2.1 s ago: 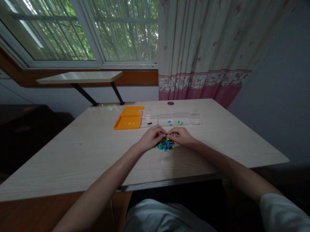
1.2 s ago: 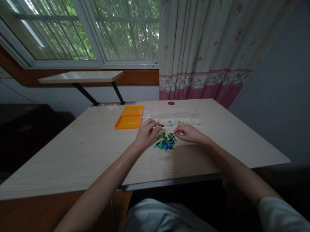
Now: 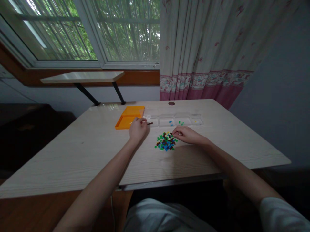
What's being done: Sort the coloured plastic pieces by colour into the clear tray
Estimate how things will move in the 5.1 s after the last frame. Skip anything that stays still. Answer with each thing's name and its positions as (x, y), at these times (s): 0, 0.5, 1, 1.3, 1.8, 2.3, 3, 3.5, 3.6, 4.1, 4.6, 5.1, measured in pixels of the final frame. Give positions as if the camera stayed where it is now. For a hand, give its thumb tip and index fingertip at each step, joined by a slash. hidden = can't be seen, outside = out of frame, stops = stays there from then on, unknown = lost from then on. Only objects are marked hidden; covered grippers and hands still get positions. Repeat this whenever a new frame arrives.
green plastic piece: hidden hidden hidden (168, 132) (168, 132) (178, 121) (177, 123) (184, 117) (183, 119) stops
left hand: (146, 122)/(146, 121) (167, 135)/(168, 132) (167, 136)/(168, 133) (166, 134)/(167, 132) (167, 134)/(167, 132) (163, 138)/(168, 137) (165, 140)/(167, 139) (165, 140)/(166, 140) (165, 140)/(166, 139) (164, 135)/(167, 133) (163, 134)/(165, 133) (163, 135)/(165, 136)
right hand: (174, 136)/(173, 136) (171, 132)/(171, 135) (169, 132)/(170, 135) (170, 132)/(170, 132) (170, 134)/(170, 132) (180, 124)/(180, 121) (180, 124)/(179, 123) (186, 118)/(186, 118) (186, 119)/(186, 118) (170, 134)/(167, 133) stops

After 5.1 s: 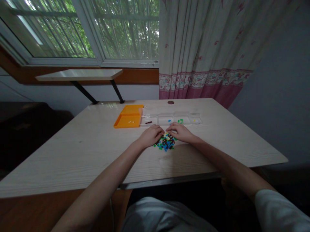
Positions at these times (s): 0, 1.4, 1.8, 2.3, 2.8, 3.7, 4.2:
yellow plastic piece: (165, 133) (166, 131) (168, 129) (180, 119) (185, 117) (195, 119) (195, 119)
left hand: (163, 134)/(164, 135) (166, 132)/(165, 132) (165, 131)/(165, 129) (157, 133)/(158, 134) stops
right hand: (169, 132)/(167, 132) (167, 133)/(168, 131) (170, 129)/(170, 128) (182, 120)/(182, 119) (188, 119)/(187, 118) (184, 131)/(180, 131) (174, 133)/(170, 130)

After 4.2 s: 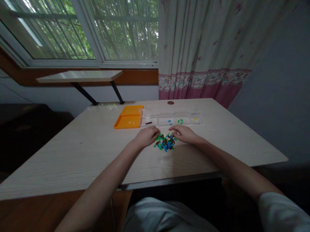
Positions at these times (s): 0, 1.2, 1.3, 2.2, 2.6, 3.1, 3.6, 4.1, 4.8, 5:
white plastic piece: hidden (167, 132) (167, 132) (160, 125) (160, 126) (133, 122) stops
left hand: (158, 134)/(159, 135) (166, 133)/(166, 133) (166, 133)/(166, 133) (159, 127)/(160, 126) (159, 128)/(160, 127) (132, 122)/(131, 122) (150, 126)/(152, 124) (166, 135)/(167, 133) (165, 131)/(165, 129) (165, 131)/(166, 129)
right hand: (174, 134)/(169, 130) (168, 131)/(168, 133) (168, 131)/(168, 133) (179, 140)/(180, 138) (177, 141)/(176, 138) (176, 140)/(175, 138) (176, 137)/(174, 138) (170, 132)/(170, 134) (170, 132)/(169, 128) (170, 131)/(169, 128)

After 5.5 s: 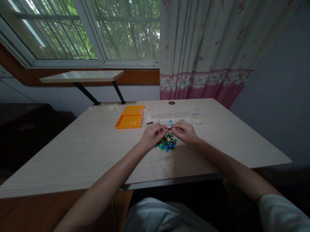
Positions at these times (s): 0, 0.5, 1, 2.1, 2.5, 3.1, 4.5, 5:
brown plastic piece: (170, 129) (146, 119) hidden (146, 123) stops
white plastic piece: hidden hidden hidden (169, 132) (169, 130) (168, 129) (132, 122) (132, 122)
left hand: (167, 132)/(167, 130) (145, 121)/(143, 120) (150, 122)/(150, 123) (168, 133)/(168, 132) (167, 133)/(167, 131) (165, 132)/(166, 130) (163, 131)/(163, 132) (167, 135)/(167, 133)
right hand: (172, 131)/(171, 129) (175, 128)/(173, 128) (177, 131)/(174, 130) (170, 132)/(169, 132) (169, 132)/(170, 130) (172, 131)/(170, 130) (176, 140)/(175, 139) (171, 134)/(170, 133)

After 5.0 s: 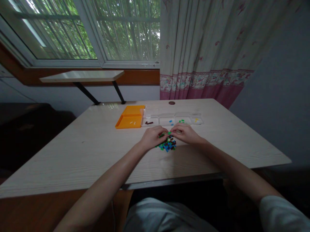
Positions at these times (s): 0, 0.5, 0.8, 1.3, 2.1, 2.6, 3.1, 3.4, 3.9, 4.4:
green plastic piece: (170, 133) (169, 132) (175, 124) (178, 119) (187, 121) stops
blue plastic piece: hidden hidden (178, 137) (178, 137) (178, 137) (176, 137) (169, 132) (169, 132) (168, 132) (171, 129)
left hand: (167, 135)/(168, 133) (167, 134)/(168, 133) (164, 132)/(165, 131) (163, 131)/(163, 132) (163, 131)/(163, 132) (163, 132)/(163, 133) (167, 134)/(168, 134) (167, 135)/(167, 134) (166, 134)/(167, 134) (162, 131)/(163, 132)
right hand: (172, 134)/(171, 133) (171, 133)/(170, 132) (177, 126)/(176, 124) (181, 122)/(179, 120) (180, 132)/(178, 132) (177, 139)/(175, 138) (171, 132)/(170, 132) (170, 133)/(171, 132) (170, 133)/(169, 132) (173, 131)/(171, 130)

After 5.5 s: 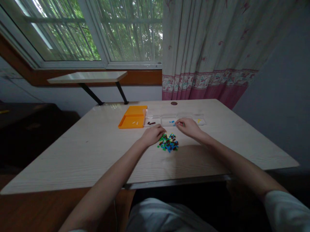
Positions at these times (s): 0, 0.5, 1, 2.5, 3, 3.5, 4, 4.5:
yellow plastic piece: hidden hidden (170, 129) (177, 125) (198, 116) (199, 119) stops
small green plastic piece: hidden hidden hidden hidden hidden hidden (169, 134) (178, 123)
left hand: (163, 133)/(166, 133) (166, 132)/(166, 132) (169, 130)/(170, 130) (159, 136)/(164, 136) (159, 135)/(163, 136) (162, 133)/(163, 134) (167, 134)/(167, 134) (163, 132)/(162, 132)
right hand: (178, 124)/(176, 124) (175, 130)/(173, 131) (172, 131)/(171, 130) (179, 126)/(177, 125) (199, 117)/(198, 116) (200, 117)/(198, 117) (171, 135)/(170, 134) (181, 125)/(179, 124)

